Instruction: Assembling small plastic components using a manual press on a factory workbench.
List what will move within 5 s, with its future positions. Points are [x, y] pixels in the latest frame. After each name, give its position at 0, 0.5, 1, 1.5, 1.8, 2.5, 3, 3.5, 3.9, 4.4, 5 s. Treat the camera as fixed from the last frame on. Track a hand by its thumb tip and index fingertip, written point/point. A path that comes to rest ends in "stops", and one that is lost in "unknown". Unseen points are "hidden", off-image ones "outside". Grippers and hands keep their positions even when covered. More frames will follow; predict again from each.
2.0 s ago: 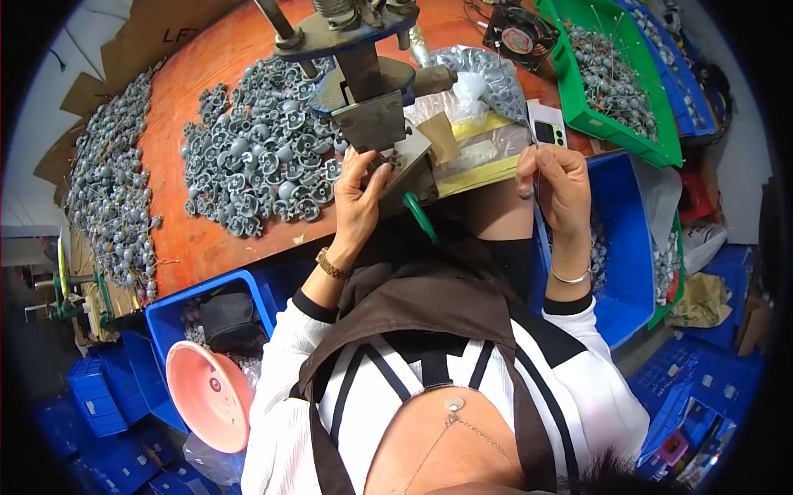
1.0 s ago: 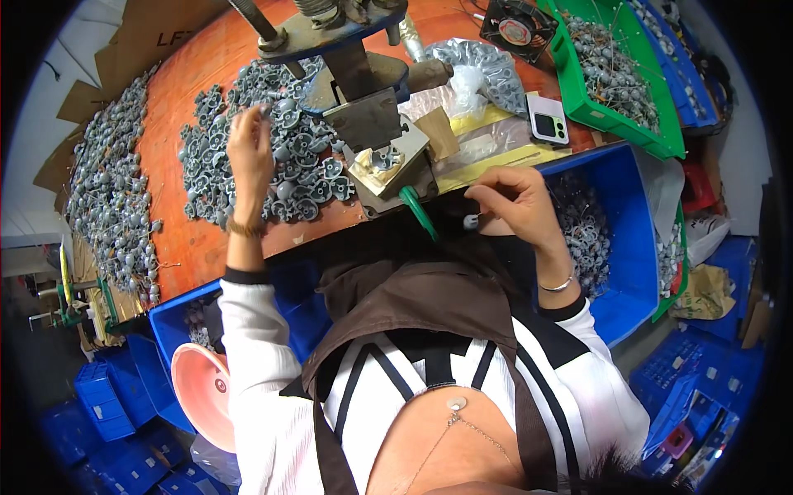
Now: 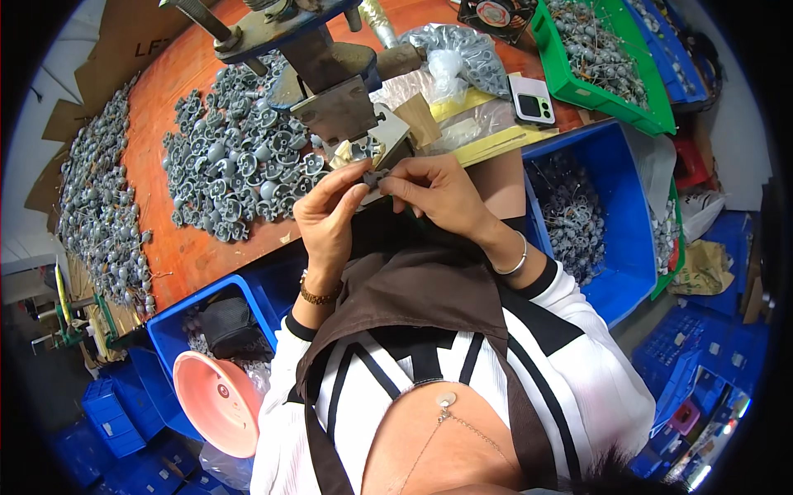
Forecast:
press lever with red ball knob: [374, 15] [374, 15] [374, 15] [374, 15] [374, 15] outside outside stops
gray ball piece with wire: [415, 194] [420, 198] [414, 194] [407, 191] [404, 189] [438, 186] [467, 184] hidden hidden hidden hidden
gray ball piece with wire: hidden hidden hidden hidden hidden hidden hidden hidden hidden [616, 44] [480, 170]
gray plastic half shell: [365, 148] [365, 148] [363, 149] [361, 150] [367, 149] [366, 154] [462, 158] hidden hidden hidden hidden
gray plastic half shell: [373, 179] [409, 156] [372, 155] [361, 148] [367, 148] [365, 151] [463, 155] hidden hidden hidden hidden
gray plastic half shell: hidden hidden hidden hidden hidden hidden hidden hidden [192, 126] [304, 155] [359, 149]
left hand: [366, 188]/[363, 169] [318, 192]/[309, 173] [367, 184]/[357, 162] [358, 161]/[350, 151] [362, 165]/[357, 153] [343, 171]/[336, 147] [239, 139]/[230, 124] [237, 136]/[241, 119] [181, 134]/[187, 121] [315, 158]/[310, 147] [362, 156]/[343, 142]
right hand: [388, 184]/[388, 195] [405, 146]/[405, 149] [369, 166]/[370, 156] [368, 166]/[380, 159] [424, 56]/[417, 56] [455, 70]/[465, 49] [493, 175]/[496, 166] [624, 84]/[625, 85] [626, 38]/[627, 42] [688, 37]/[682, 32] [535, 135]/[520, 143]

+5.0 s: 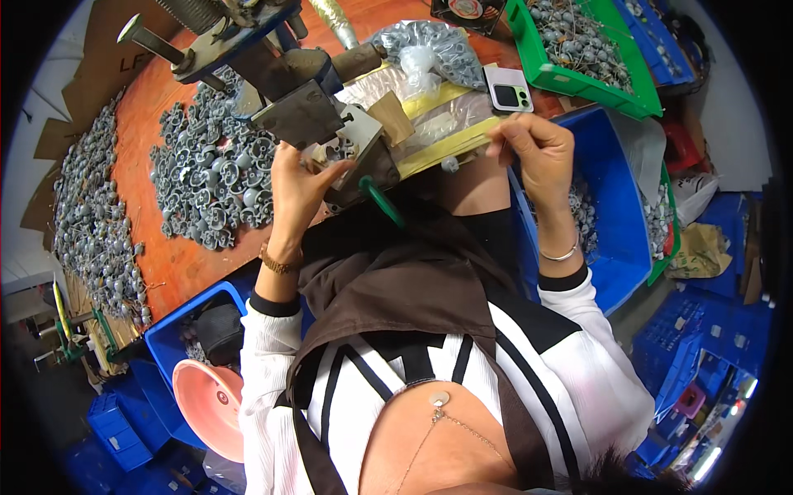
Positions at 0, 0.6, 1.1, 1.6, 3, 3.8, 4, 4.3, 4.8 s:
press lever with red ball knob: [330, 12] [330, 12] [330, 12] [330, 12] [330, 12] [330, 12] [330, 12] [355, 20] [332, 31]
gray ball piece with wire: [451, 163] [352, 200] [353, 208] [349, 208] hidden hidden [372, 184] hidden hidden
gray plastic half shell: hidden [319, 194] [330, 199] [328, 200] [389, 160] [335, 150] stops
left hand: [338, 158]/[319, 145] [304, 183]/[302, 155] [314, 185]/[302, 165] [309, 184]/[291, 166] [249, 202]/[245, 180] [334, 164]/[326, 156] [335, 164]/[328, 155] [340, 162]/[334, 155] [253, 170]/[237, 156]
right hand: [505, 123]/[492, 133] [361, 205]/[381, 226] [358, 213]/[373, 223] [356, 215]/[371, 225] [377, 167]/[377, 164] [354, 164]/[365, 158] [365, 49]/[364, 51] [376, 30]/[387, 26] [373, 144]/[383, 130]

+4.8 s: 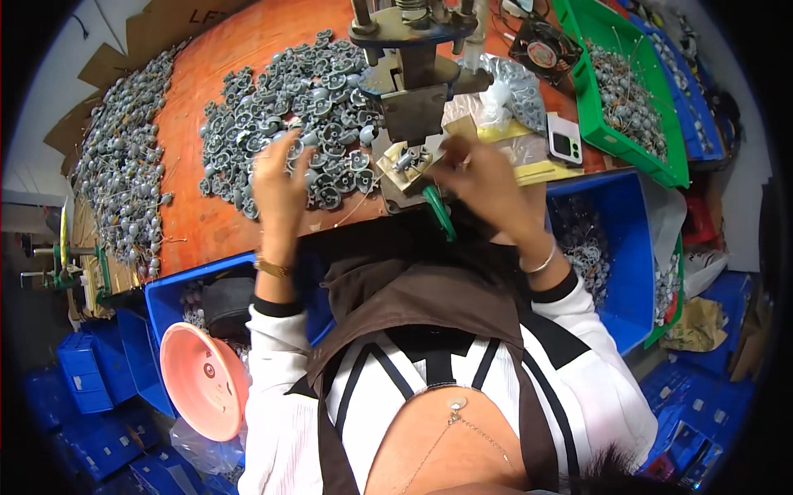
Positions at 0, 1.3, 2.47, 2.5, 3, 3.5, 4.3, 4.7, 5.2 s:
press lever with red ball knob: [475, 31] [475, 31] [475, 31] [475, 31] [475, 31] [475, 31] [475, 31] [475, 31] [521, 218]
gray ball piece with wire: hidden hidden [595, 151] [581, 184] [421, 184] hidden hidden [444, 209] [441, 204]
gray plastic half shell: hidden hidden [278, 101] [272, 110] [380, 162] [423, 189] [401, 160] [408, 157] [411, 159]
left hand: [316, 152]/[304, 134] [407, 169]/[407, 160] [279, 115]/[284, 103] [279, 119]/[283, 106] [375, 170]/[374, 149] [412, 199]/[419, 180] [396, 177]/[387, 166] [398, 172]/[398, 158] [400, 172]/[399, 160]
right hand: [444, 157]/[456, 147] [654, 75]/[651, 79] [676, 108]/[662, 104] [651, 119]/[638, 119] [438, 192]/[446, 202] [430, 190]/[428, 200] [415, 172]/[422, 166] [452, 108]/[456, 107] [472, 220]/[495, 188]

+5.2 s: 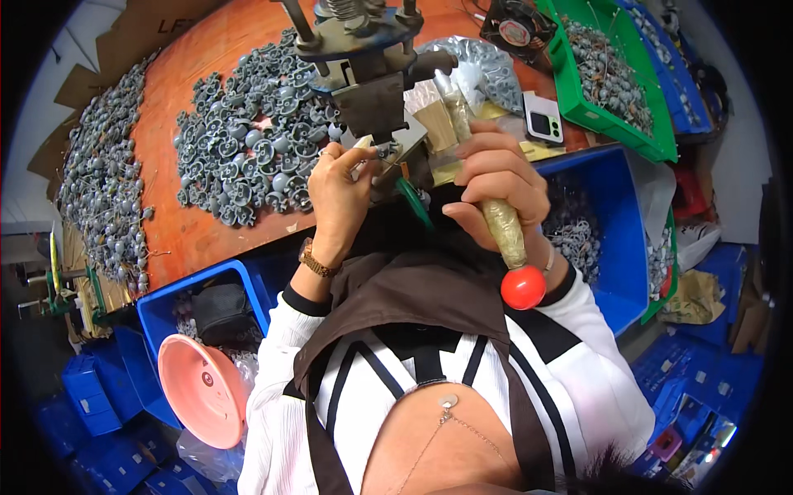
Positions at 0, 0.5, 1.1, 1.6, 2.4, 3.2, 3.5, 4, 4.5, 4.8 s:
press lever with red ball knob: [496, 204] [416, 31] stops
gray ball piece with wire: [419, 193] [529, 208] [625, 227] hidden hidden hidden hidden hidden hidden hidden
gray ball piece with wire: hidden hidden hidden hidden [658, 71] [494, 226] [380, 173] [380, 189] [429, 175] hidden
gray plastic half shell: [385, 151] [387, 151] [608, 208] hidden hidden hidden hidden hidden hidden hidden
gray plastic half shell: [385, 150] [387, 148] [609, 206] hidden hidden hidden hidden hidden hidden hidden
gray plastic half shell: hidden hidden hidden [239, 122] [383, 145] stops
gray plastic half shell: hidden hidden hidden hidden hidden [247, 78] [327, 152] [359, 171] [436, 146] [401, 163]
left hand: [374, 163]/[373, 151] [287, 131]/[290, 117] [276, 126]/[265, 124] [235, 129]/[238, 118] [375, 150]/[355, 124] [254, 83]/[253, 76] [310, 152]/[315, 132] [343, 169]/[345, 148] [315, 167]/[302, 148] [387, 188]/[381, 167]
right hand: [444, 210]/[467, 174] [402, 163]/[413, 157] [636, 154]/[638, 163] [608, 75]/[610, 85] [691, 49]/[680, 38] [506, 186]/[497, 191] [401, 183]/[417, 197] [387, 192]/[401, 201] [421, 145]/[421, 145] [393, 168]/[393, 161]

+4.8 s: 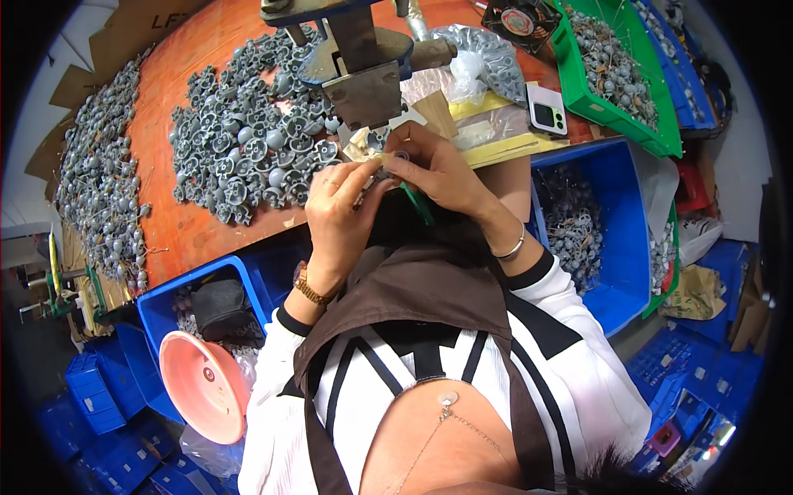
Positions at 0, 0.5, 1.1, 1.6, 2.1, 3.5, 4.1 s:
press lever with red ball knob: [415, 20] [415, 20] [511, 207] [415, 19] stops
gray plastic half shell: [380, 140] [379, 141] [382, 142] [378, 144] [601, 151] hidden hidden
gray plastic half shell: [399, 156] [379, 140] [382, 141] [378, 141] [600, 149] hidden hidden
left hand: [384, 182]/[378, 161] [368, 152]/[362, 142] [371, 156]/[369, 145] [327, 183]/[302, 150] unknown
right hand: [391, 162]/[391, 154] [402, 140]/[412, 137] [446, 169]/[482, 142] [404, 161]/[409, 146] [617, 167]/[617, 166] [699, 40]/[692, 37] [711, 59]/[701, 44]

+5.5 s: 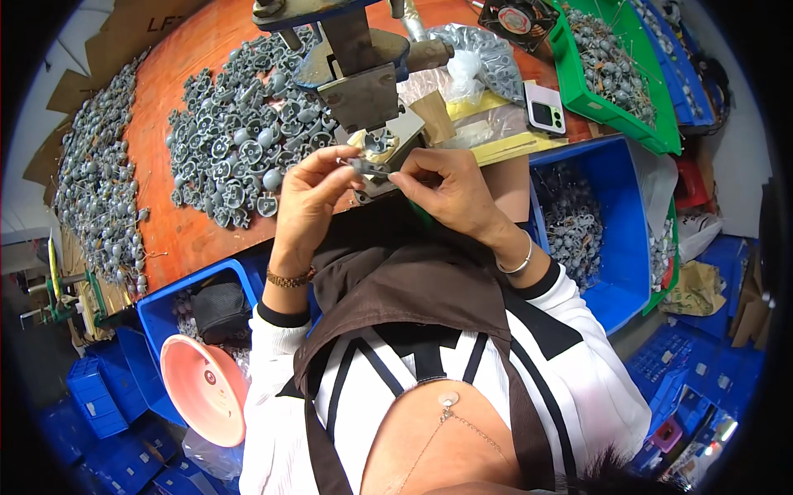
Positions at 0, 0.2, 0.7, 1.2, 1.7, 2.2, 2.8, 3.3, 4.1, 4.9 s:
press lever with red ball knob: [411, 20] [411, 20] [411, 20] [411, 20] [416, 8] [552, 18] outside stops
gray ball piece with wire: [387, 177] hidden hidden hidden [419, 190] [480, 197] [556, 210] hidden hidden hidden
gray ball piece with wire: hidden hidden hidden hidden hidden hidden hidden hidden [624, 36] [482, 238]
gray plastic half shell: [380, 142] [380, 142] [380, 142] [375, 142] [382, 139] [378, 148] [571, 164] hidden hidden hidden
gray plastic half shell: [363, 166] [388, 170] [392, 162] [375, 141] [382, 138] [378, 145] [572, 161] hidden hidden hidden
left hand: [352, 170]/[355, 150] [376, 179]/[380, 161] [350, 170]/[323, 143] [371, 155]/[362, 145] [375, 152]/[371, 141] [333, 144]/[325, 127] [253, 124]/[247, 122] [233, 115]/[232, 116] [368, 149]/[355, 138] [267, 107]/[263, 96]
right hand: [400, 177]/[415, 183] [398, 169]/[401, 178] [401, 156]/[404, 150] [386, 158]/[400, 154] outside [465, 108]/[491, 73] [576, 184]/[582, 186] [613, 72]/[617, 77] [684, 39]/[672, 33] [471, 184]/[458, 189]

